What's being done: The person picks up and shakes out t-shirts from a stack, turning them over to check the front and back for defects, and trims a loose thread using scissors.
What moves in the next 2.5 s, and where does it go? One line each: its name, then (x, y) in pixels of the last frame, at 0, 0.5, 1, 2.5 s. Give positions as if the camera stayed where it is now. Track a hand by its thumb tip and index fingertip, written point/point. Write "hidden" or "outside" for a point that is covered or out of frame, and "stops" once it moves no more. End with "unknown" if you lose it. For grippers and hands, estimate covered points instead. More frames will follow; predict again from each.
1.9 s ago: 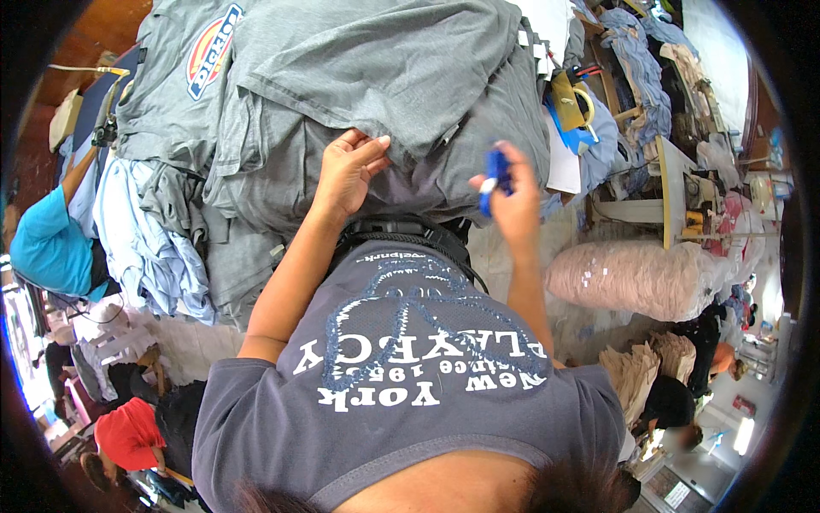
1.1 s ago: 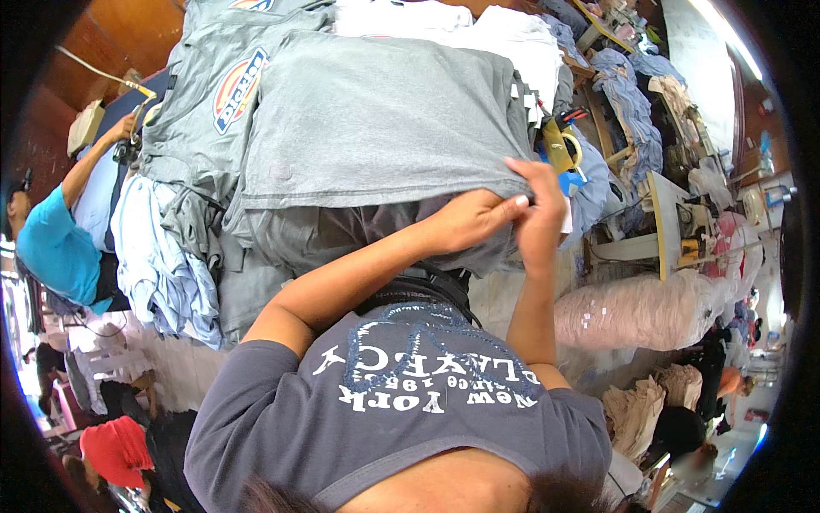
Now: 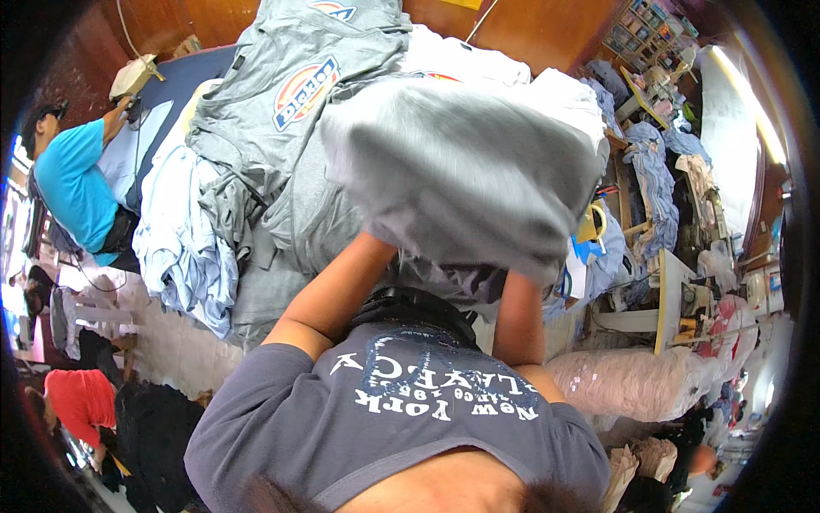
gray Dickies tank top: (461, 173) (428, 251) (440, 235) (434, 205)
left hand: (449, 164)/(458, 159) (305, 144)/(335, 131) (365, 189)/(382, 175) (269, 260)/(271, 246)
right hand: (491, 206)/(494, 187) (510, 257)/(509, 223) (582, 254)/(566, 237) (591, 290)/(599, 283)

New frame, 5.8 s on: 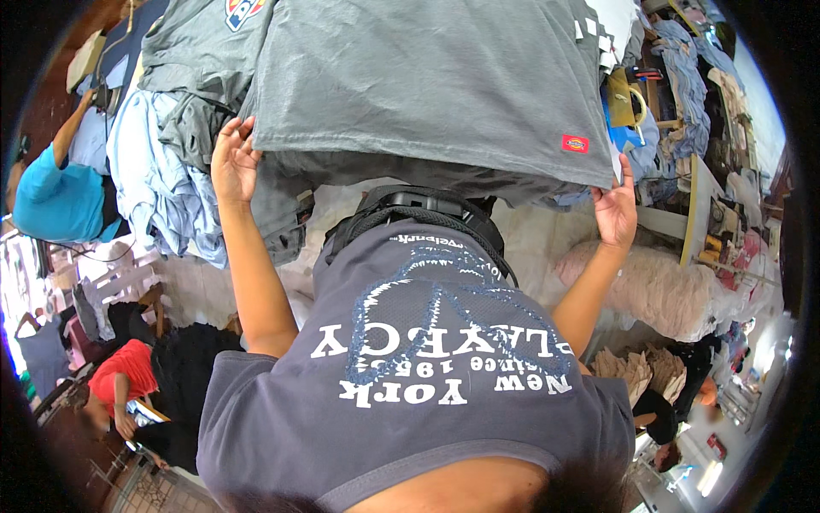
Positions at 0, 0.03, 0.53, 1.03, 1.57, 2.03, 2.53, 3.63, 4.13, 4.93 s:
gray Dickies tank top: (423, 77) (422, 77) (419, 74) (439, 68) (431, 95) (427, 90) (433, 107) (413, 133) (418, 137) (423, 194)
left hand: (237, 138)/(239, 120) (233, 134)/(240, 118) (255, 48)/(262, 49) outside (248, 169)/(234, 141) (263, 88)/(249, 72) (263, 124)/(245, 125) (306, 46)/(299, 45) (282, 60)/(313, 57) (299, 175)/(326, 166)
right hand: (620, 188)/(623, 156) (623, 186)/(623, 154) (619, 99)/(609, 88) (589, 42)/(577, 45) (587, 207)/(586, 211) (577, 117)/(590, 103) (590, 184)/(595, 185) (578, 153)/(555, 147) (541, 103)/(556, 107) (569, 194)/(525, 191)

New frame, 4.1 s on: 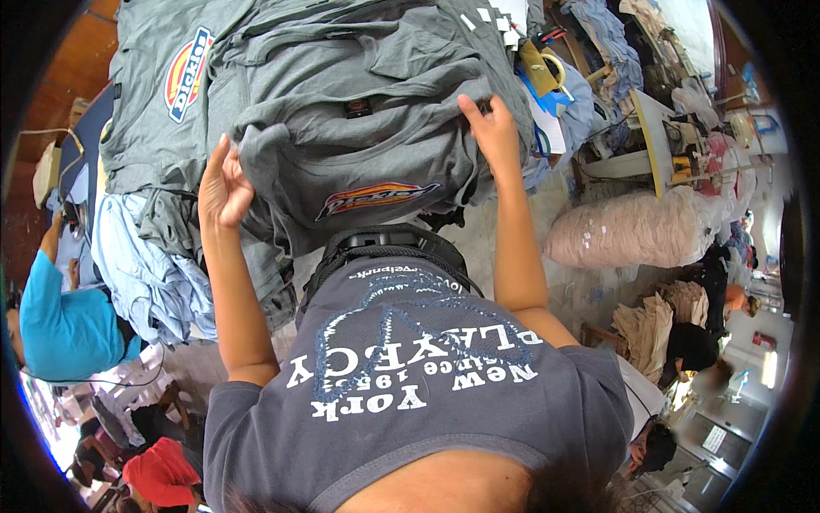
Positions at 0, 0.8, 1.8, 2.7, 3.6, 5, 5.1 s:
gray Dickies tank top: (365, 173) (385, 222) (365, 144) (370, 140) (369, 135) (365, 141) (362, 141)
left hand: (227, 140)/(253, 130) (270, 237)/(291, 223) (233, 60)/(250, 55) (232, 56)/(241, 53) (259, 37)/(244, 37) (272, 226)/(254, 224) (278, 224)/(260, 225)
right hand: (461, 103)/(478, 101) (513, 173)/(473, 187) (472, 17)/(448, 21) (477, 11)/(458, 15) (436, 10)/(447, 8) (498, 191)/(504, 174) (491, 187)/(504, 173)

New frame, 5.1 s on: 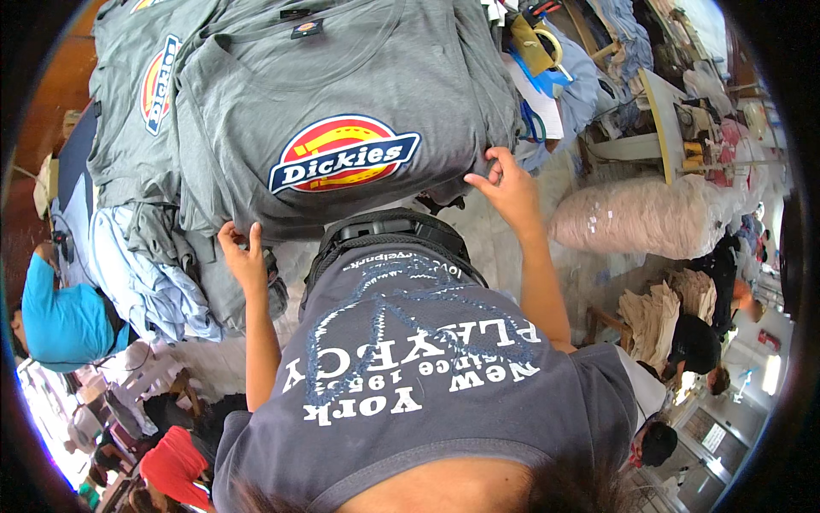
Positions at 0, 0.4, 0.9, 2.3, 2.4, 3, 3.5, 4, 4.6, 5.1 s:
gray Dickies tank top: (340, 132) (344, 130) (343, 126) (349, 134) (349, 134) (346, 129) (344, 126) (335, 121) (345, 130) (353, 152)
left hand: (257, 224)/(241, 227) (274, 239)/(260, 216) (258, 240)/(245, 235) (243, 75)/(219, 56) (234, 62)/(214, 50) (230, 41)/(215, 46) (229, 42)/(213, 49) (196, 26)/(190, 34) (203, 77)/(201, 62) (220, 161)/(227, 142)
right hand: (477, 178)/(492, 162) (492, 180)/(505, 171) (503, 177)/(512, 162) (410, 29)/outside (408, 14)/outside outside outside outside (436, 3)/outside (467, 76)/(457, 71)

